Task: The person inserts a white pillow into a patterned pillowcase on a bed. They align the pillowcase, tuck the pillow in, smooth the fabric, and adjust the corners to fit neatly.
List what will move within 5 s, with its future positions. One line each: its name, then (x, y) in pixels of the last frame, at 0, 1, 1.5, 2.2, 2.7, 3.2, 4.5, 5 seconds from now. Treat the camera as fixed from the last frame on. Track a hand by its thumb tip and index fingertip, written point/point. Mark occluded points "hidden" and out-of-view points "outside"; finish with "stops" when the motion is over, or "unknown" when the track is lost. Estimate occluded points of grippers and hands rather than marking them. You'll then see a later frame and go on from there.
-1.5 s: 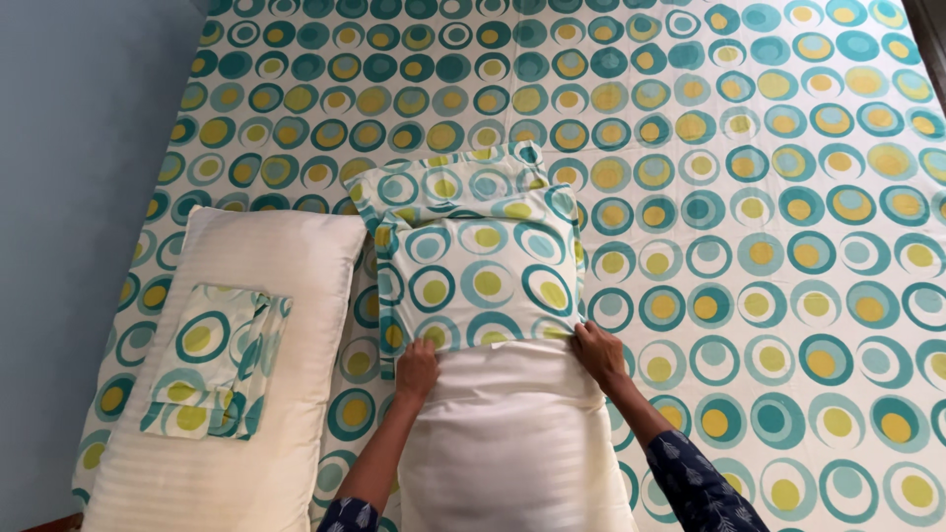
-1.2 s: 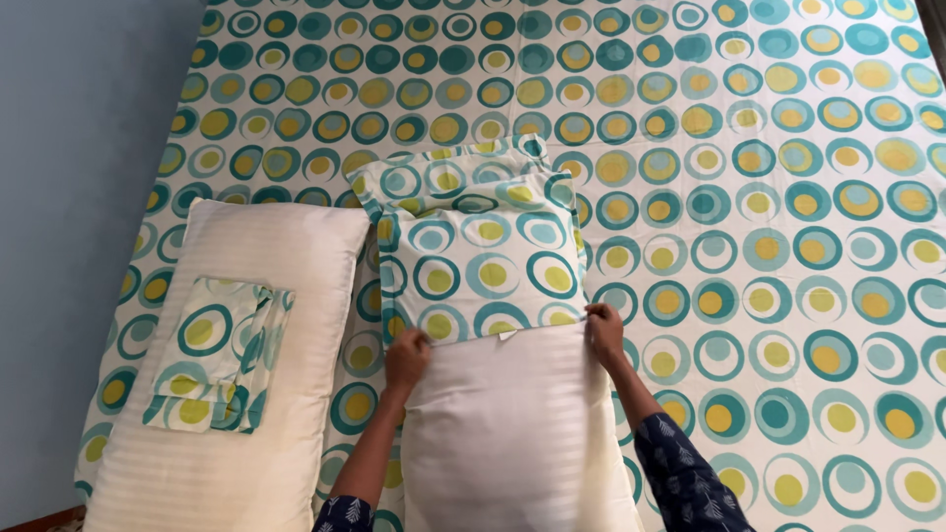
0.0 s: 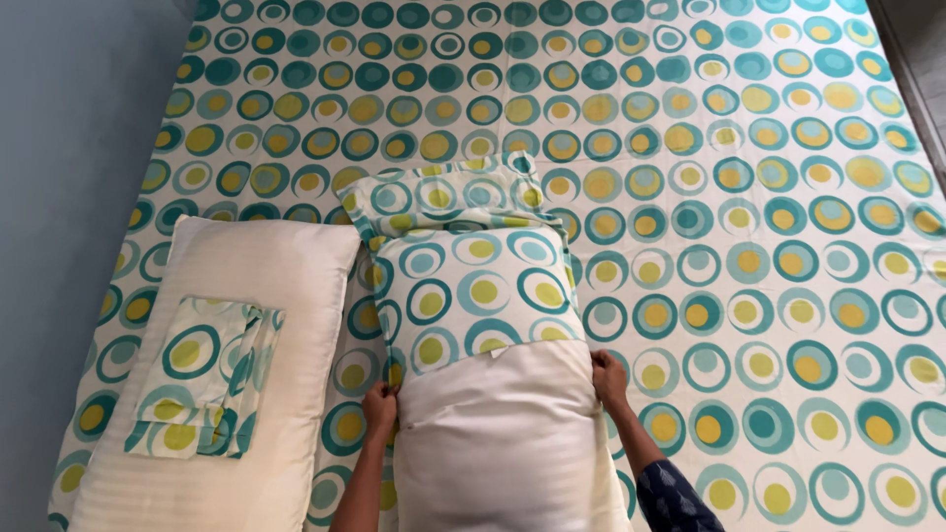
white pillow: (500, 440) (514, 460) (514, 458) (512, 450) (513, 471) (526, 472) (543, 470) (644, 432)
circle-patterned pillowcase: (470, 273) (475, 284) (479, 284) (475, 287) (481, 299) (487, 289) (487, 289) (498, 299)
left hand: (399, 377)/(391, 379) (426, 384)/(425, 376) (426, 391)/(422, 380) (403, 403)/(400, 379) (408, 436)/(408, 419) (437, 410)/(431, 399) (456, 458)/(450, 444) (581, 467)/(563, 461)
right hand: (589, 351)/(586, 346) (571, 345)/(578, 343) (584, 346)/(585, 341) (589, 346)/(587, 338) (597, 386)/(596, 375) (591, 368)/(587, 356) (617, 390)/(618, 406) (674, 335)/(679, 330)

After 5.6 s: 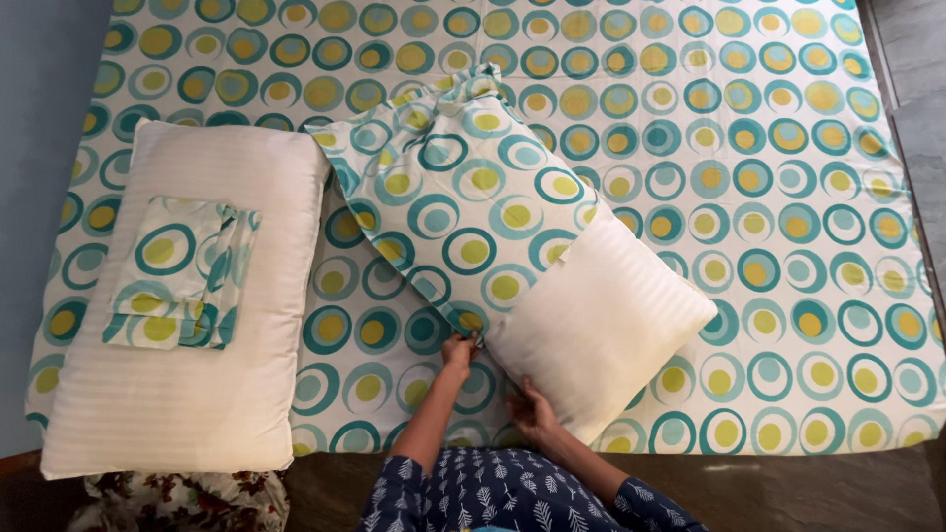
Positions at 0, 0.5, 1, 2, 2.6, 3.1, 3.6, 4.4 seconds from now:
white pillow: (599, 325) (596, 324) (606, 322) (591, 336) (584, 345) (589, 366) (593, 336) (590, 334)
circle-patterned pillowcase: (458, 199) (462, 203) (462, 216) (445, 216) (472, 198) (469, 232) (468, 217) (460, 220)
left hand: (478, 327)/(474, 337) (482, 343)/(481, 339) (483, 334)/(450, 318) (576, 225)/(575, 216) (622, 234)/(613, 239) (591, 297)/(593, 278) (479, 368)/(450, 343) (490, 361)/(479, 359)
right hand: (522, 374)/(514, 376) (512, 359)/(513, 354) (516, 356)/(509, 360) (603, 253)/(606, 253) (595, 262)/(597, 257) (606, 272)/(607, 263) (598, 350)/(653, 351) (571, 398)/(570, 388)

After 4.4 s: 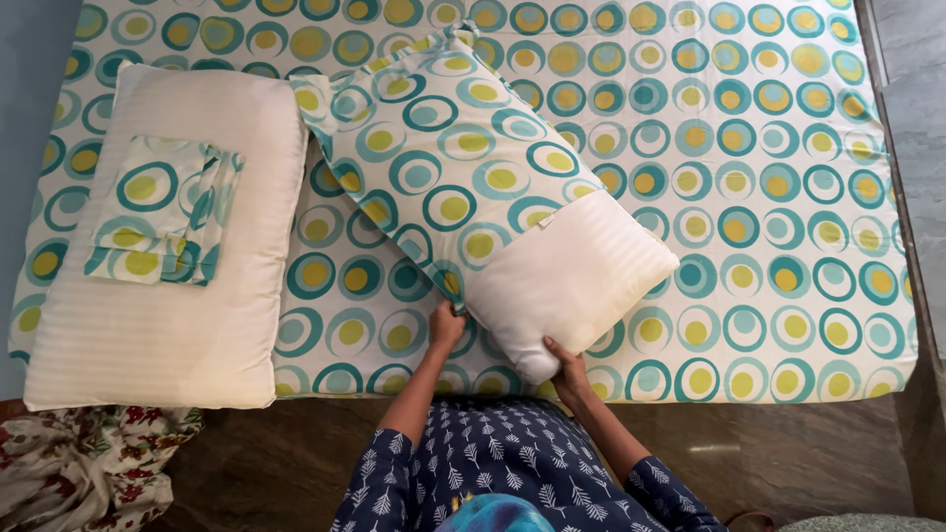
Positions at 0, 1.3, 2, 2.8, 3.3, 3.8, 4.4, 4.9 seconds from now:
white pillow: (569, 281) (585, 297) (576, 292) (568, 282) (579, 283) (553, 288) (558, 282) (567, 281)
circle-patterned pillowcase: (446, 166) (452, 180) (454, 160) (469, 145) (461, 169) (453, 160) (442, 179) (443, 187)
left hand: (471, 306)/(461, 304) (543, 272)/(528, 239) (569, 202)/(573, 188) (611, 203)/(609, 204) (564, 241)/(575, 220) (443, 321)/(430, 295) (462, 348)/(455, 350) (474, 364)/(467, 367)
right hand: (547, 340)/(548, 334) (642, 291)/(634, 289) (644, 262)/(638, 261) (629, 228)/(628, 223) (615, 268)/(609, 273) (521, 331)/(510, 331) (499, 326)/(502, 316) (491, 320)/(488, 312)

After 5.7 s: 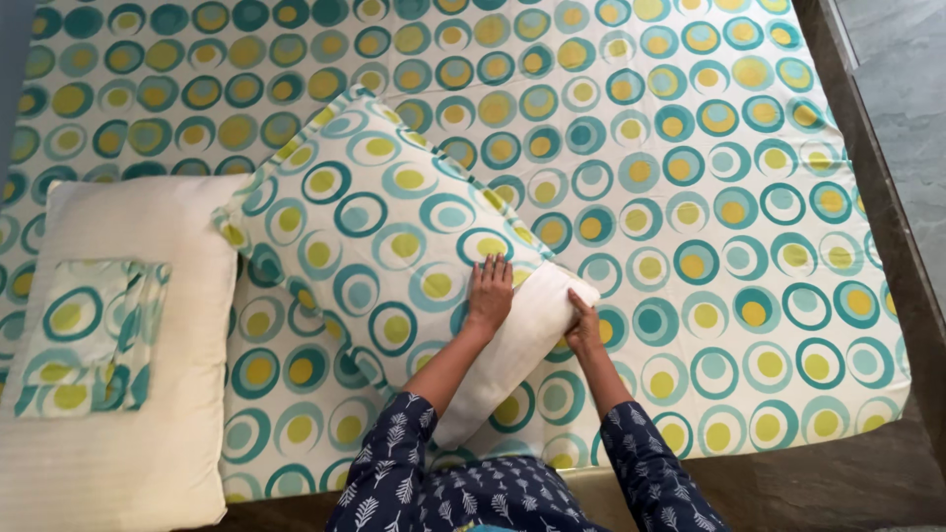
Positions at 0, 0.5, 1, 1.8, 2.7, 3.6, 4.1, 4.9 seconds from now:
white pillow: (525, 332) (490, 349) (515, 293) (501, 256) (509, 244) (503, 264) stops
circle-patterned pillowcase: (377, 233) (377, 211) (377, 224) (365, 214) (364, 206) (367, 221) (368, 216) (361, 223)
left hand: (506, 284)/(506, 263) (527, 258)/(524, 243) (496, 341)/(525, 319) (470, 306)/(494, 289) (480, 291)/(496, 282) (442, 381)/(444, 372) (446, 382)/(445, 355) (448, 375)/(445, 346)
right hand: (570, 286)/(571, 279) (530, 259)/(533, 248) (561, 288)/(548, 270) (515, 318)/(511, 312) (470, 374)/(462, 354) (465, 350)/(475, 341) (466, 332)/(485, 315) (450, 339)/(474, 320)

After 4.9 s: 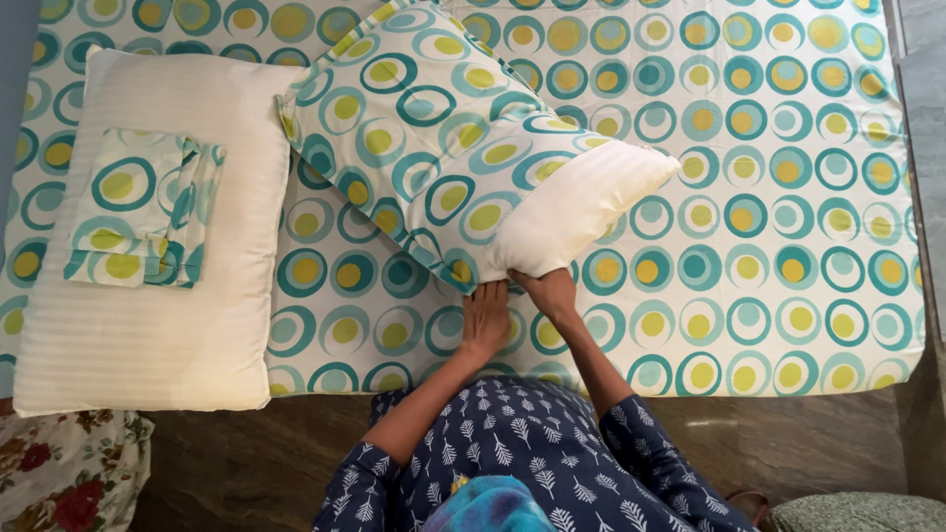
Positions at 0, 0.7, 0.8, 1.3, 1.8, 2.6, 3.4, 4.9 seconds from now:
white pillow: (576, 204) (590, 213) (590, 215) (585, 214) (573, 204) (581, 207) (573, 254) (543, 211)
circle-patterned pillowcase: (436, 145) (447, 136) (447, 137) (450, 137) (449, 127) (446, 128) (461, 135) (479, 123)
left hand: (502, 309)/(503, 280) (519, 291)/(512, 290) (519, 289)/(511, 290) (504, 293)/(498, 295) (500, 299)/(492, 298) (487, 288)/(507, 251) (480, 306)/(476, 302) (573, 217)/(580, 209)
right hand: (511, 273)/(531, 260) (519, 278)/(536, 277) (521, 285)/(528, 278) (579, 254)/(556, 249) (534, 230)/(533, 234) (534, 262)/(521, 248) (578, 278)/(562, 262) (573, 230)/(579, 218)

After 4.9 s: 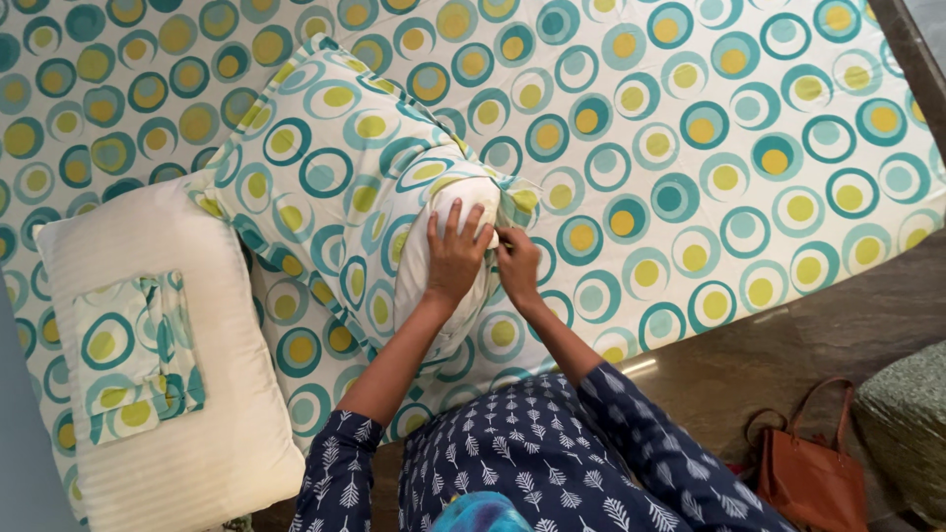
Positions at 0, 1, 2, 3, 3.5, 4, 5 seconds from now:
white pillow: (451, 244) (438, 253) (457, 271) hidden hidden hidden hidden
circle-patterned pillowcase: (355, 185) (347, 194) (351, 205) (354, 215) (356, 208) (352, 210) (365, 214)
left hand: (482, 237)/(486, 227) (487, 236)/(484, 228) (493, 236)/(490, 224) (489, 297)/(503, 279) (493, 288)/(499, 277) (500, 284)/(509, 255) (529, 237)/(543, 242)
right hand: (500, 239)/(500, 225) (490, 216)/(490, 212) (509, 234)/(521, 220) (501, 288)/(516, 285) (499, 267)/(502, 267) (517, 236)/(522, 245) (544, 228)/(541, 229)

